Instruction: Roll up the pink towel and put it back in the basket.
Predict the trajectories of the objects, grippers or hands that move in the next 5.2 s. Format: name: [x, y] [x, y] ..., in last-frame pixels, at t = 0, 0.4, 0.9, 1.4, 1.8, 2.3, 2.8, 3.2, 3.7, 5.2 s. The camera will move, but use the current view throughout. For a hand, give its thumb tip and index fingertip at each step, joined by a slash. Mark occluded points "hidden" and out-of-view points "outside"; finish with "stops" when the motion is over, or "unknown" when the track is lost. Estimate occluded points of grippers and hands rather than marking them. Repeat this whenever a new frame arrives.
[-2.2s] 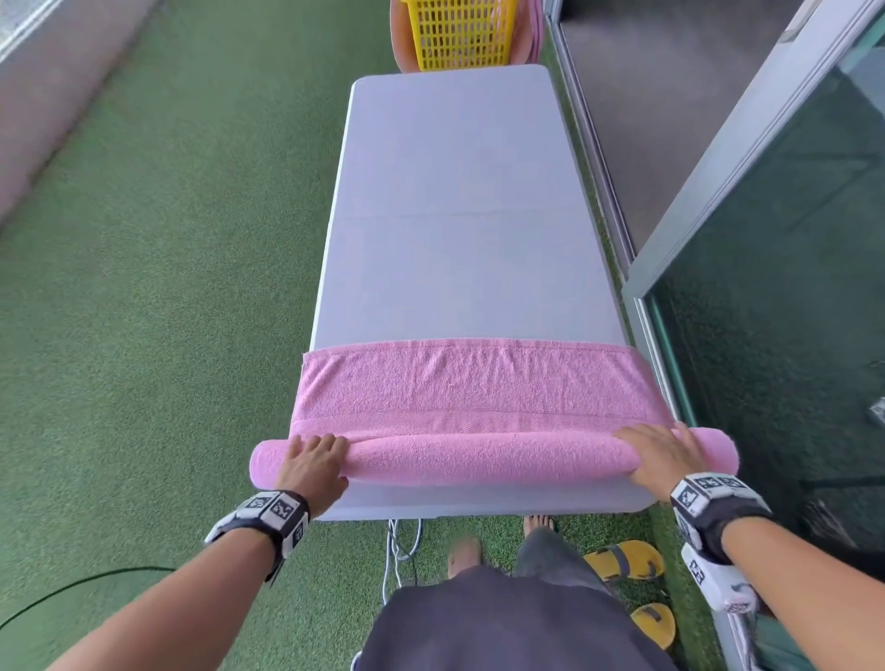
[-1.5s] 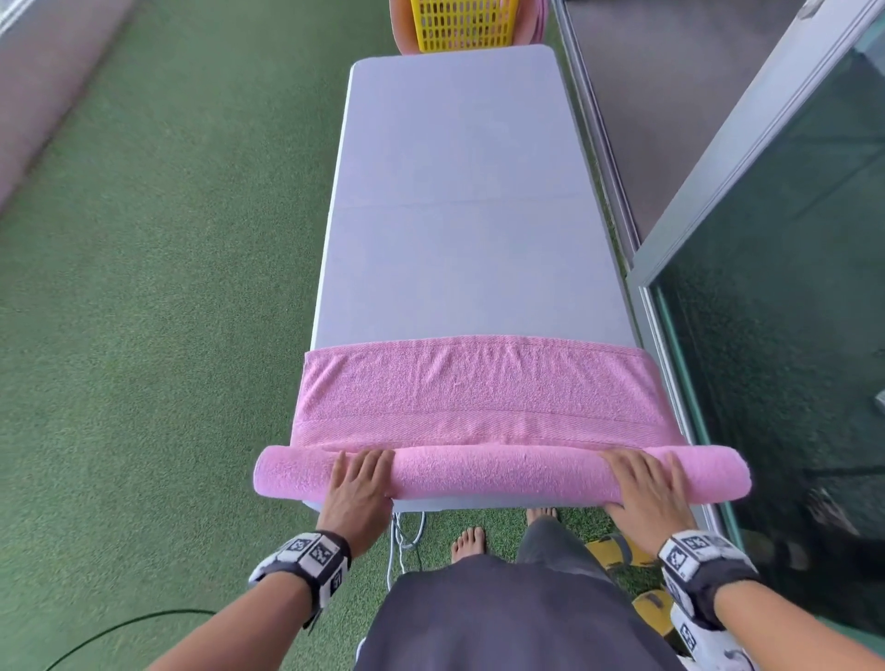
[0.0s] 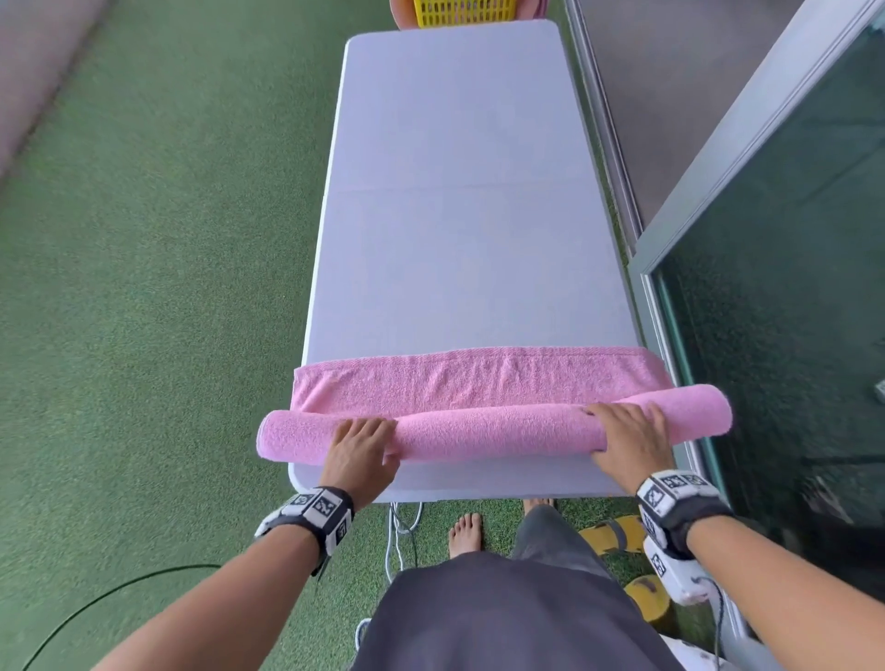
pink towel: [492, 418] [493, 400] [494, 376] [490, 349] [490, 352] [483, 295] [502, 363] [501, 369] [493, 397] [469, 416]
left hand: [397, 454]/[395, 429] [402, 434]/[404, 388] [412, 396]/[397, 354] [457, 378]/[445, 328] [343, 381]/[336, 349] [432, 400]/[407, 393] [482, 429]/[453, 417] [487, 440]/[451, 428] [494, 443]/[467, 441] unknown
right hand: [591, 455]/[585, 410] [570, 433]/[568, 380] [550, 407]/[557, 358] [509, 371]/[506, 325] [589, 372]/[596, 323] [539, 395]/[573, 378] [512, 411]/[546, 377] [521, 396]/[548, 372] [520, 396]/[545, 378] [475, 453]/[499, 385]

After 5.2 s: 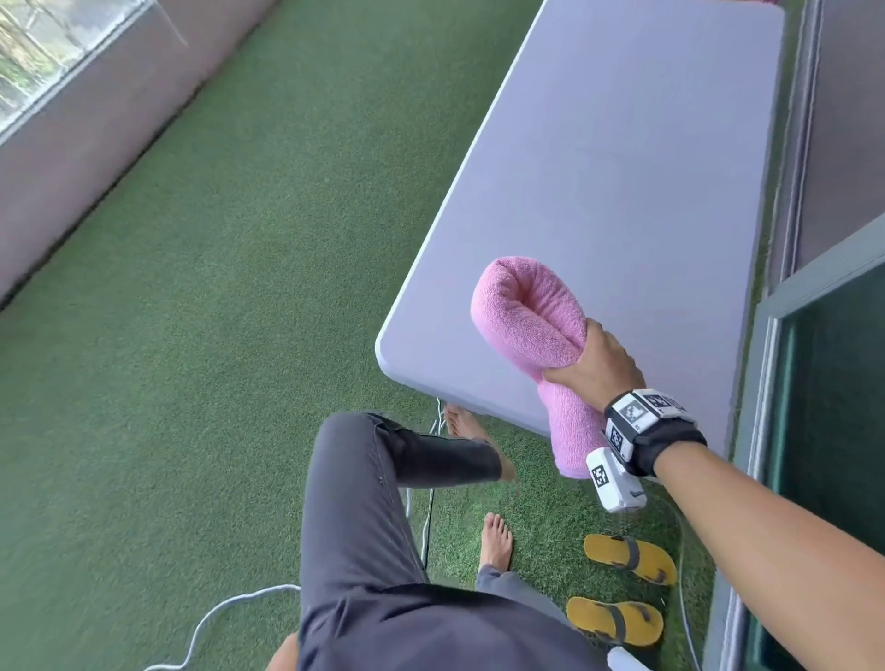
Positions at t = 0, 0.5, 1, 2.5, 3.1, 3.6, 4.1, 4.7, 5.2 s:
pink towel: [546, 343] [471, 312] [384, 245] hidden hidden hidden outside outside outside
right hand: [541, 373]/[584, 329] [449, 333]/[489, 284] [332, 246]/[377, 209] unknown

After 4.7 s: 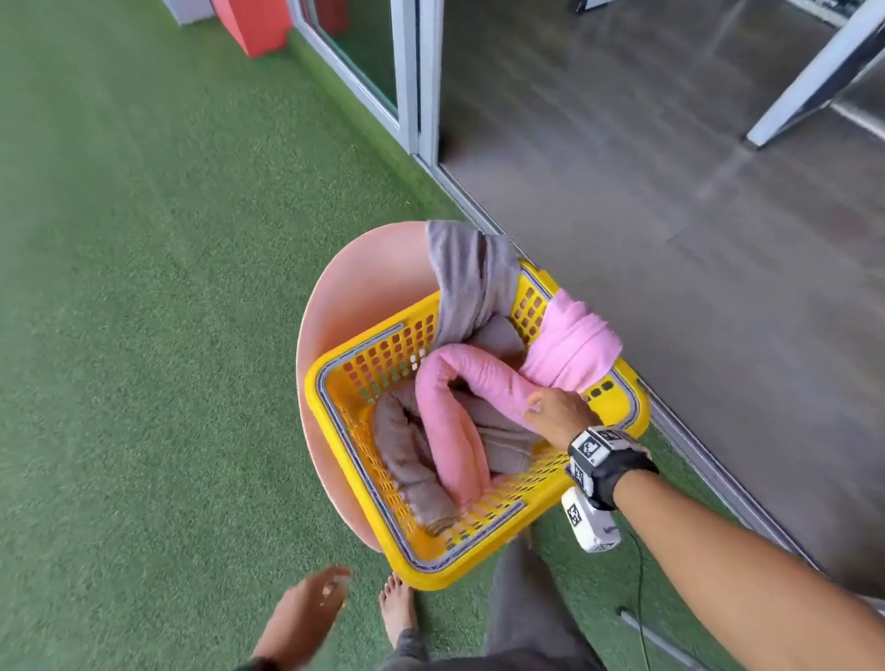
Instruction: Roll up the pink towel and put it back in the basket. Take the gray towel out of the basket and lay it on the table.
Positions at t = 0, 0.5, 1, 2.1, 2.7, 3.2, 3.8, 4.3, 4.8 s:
pink towel: [459, 387] [600, 569] stops
pink towel: [571, 346] [569, 360] [568, 363] outside outside outside outside outside outside
right hand: [529, 414]/[524, 408] [549, 311]/[542, 310] [555, 302]/[546, 305] unknown

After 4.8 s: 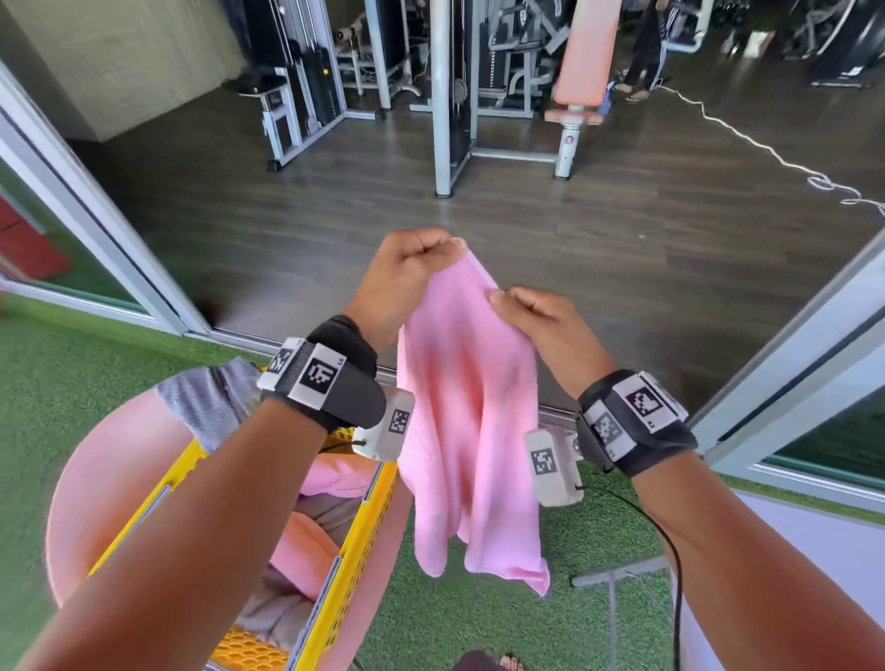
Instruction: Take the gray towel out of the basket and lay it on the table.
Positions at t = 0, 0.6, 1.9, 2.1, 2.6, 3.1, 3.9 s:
pink towel: [467, 415] [468, 445] [467, 442] [455, 445] [479, 458] [463, 443] [457, 442]
left hand: [461, 243]/[441, 274] [452, 313]/[454, 331] [472, 327]/[479, 346] [449, 309]/[443, 329] [482, 342]/[483, 364] [459, 326]/[463, 350] [444, 303]/[429, 336]
right hand: [491, 299]/[517, 329] [486, 335]/[506, 360] [475, 311]/[493, 341] [475, 342]/[501, 373] [487, 305]/[514, 334] [473, 340]/[486, 369] [472, 354]/[500, 380]

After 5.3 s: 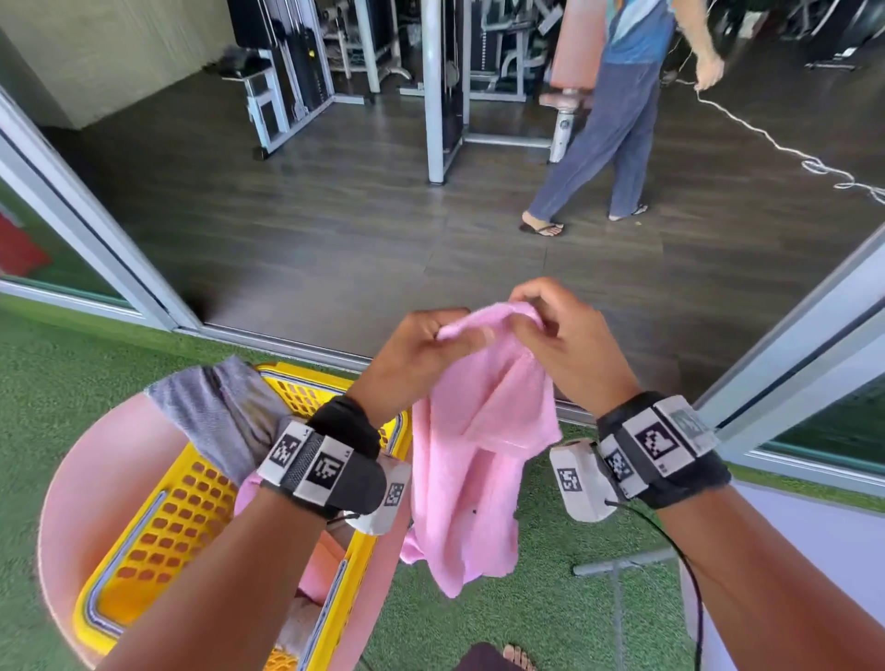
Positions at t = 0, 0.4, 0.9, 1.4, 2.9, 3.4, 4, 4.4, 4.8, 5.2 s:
pink towel: [473, 443] [476, 438] [462, 436] [473, 427] [474, 441] [451, 450] [400, 472] [466, 558] [577, 628] outside
left hand: [492, 334]/[486, 353] [488, 319]/[503, 331] [460, 290]/[442, 324] [445, 290]/[427, 312] [475, 307]/[464, 334] [461, 324]/[424, 343] [382, 347]/[344, 376] [484, 462]/[425, 476] [551, 530]/[515, 586] [554, 635]/outside
right hand: [517, 325]/[511, 314] [507, 326]/[499, 319] [517, 316]/[496, 333] [494, 340]/[520, 357] [488, 303]/[477, 303] [474, 326]/[475, 345] [475, 441]/[494, 474] [512, 471]/[554, 504] [679, 593]/[731, 638] [674, 532]/[640, 519]

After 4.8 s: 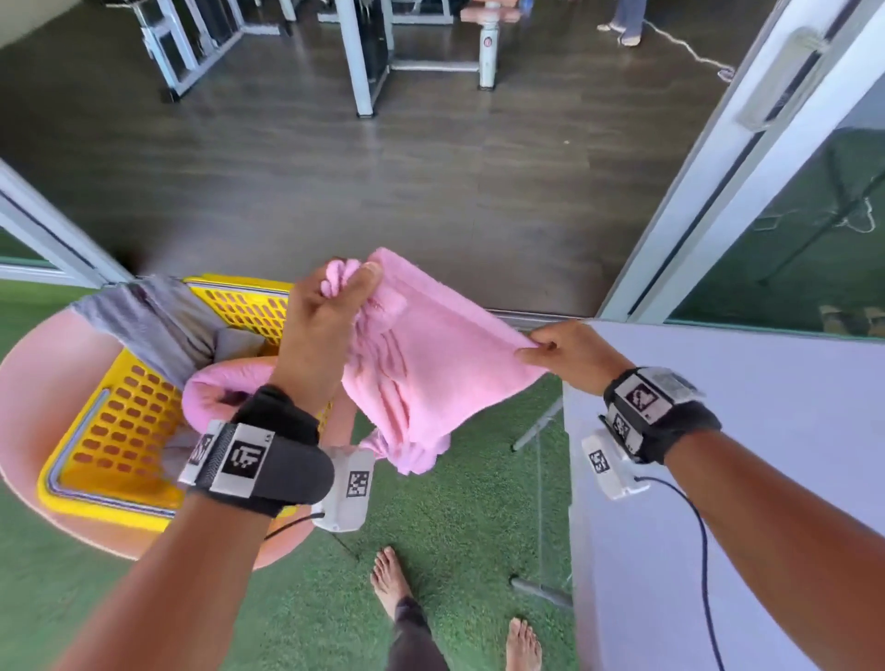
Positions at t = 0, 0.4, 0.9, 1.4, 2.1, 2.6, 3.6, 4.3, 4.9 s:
pink towel: [422, 362] [440, 424] [493, 425] [706, 467] [719, 473] [768, 479] outside outside outside
left hand: [377, 269]/[354, 311] [392, 352]/[386, 377] [482, 484]/[487, 504] outside [747, 621]/[716, 509] outside/[815, 523] outside outside outside
right hand: [514, 352]/[547, 371] [499, 297]/[477, 296] [567, 286]/[557, 292] outside [737, 442]/[762, 407] [831, 451]/[839, 412] outside outside outside

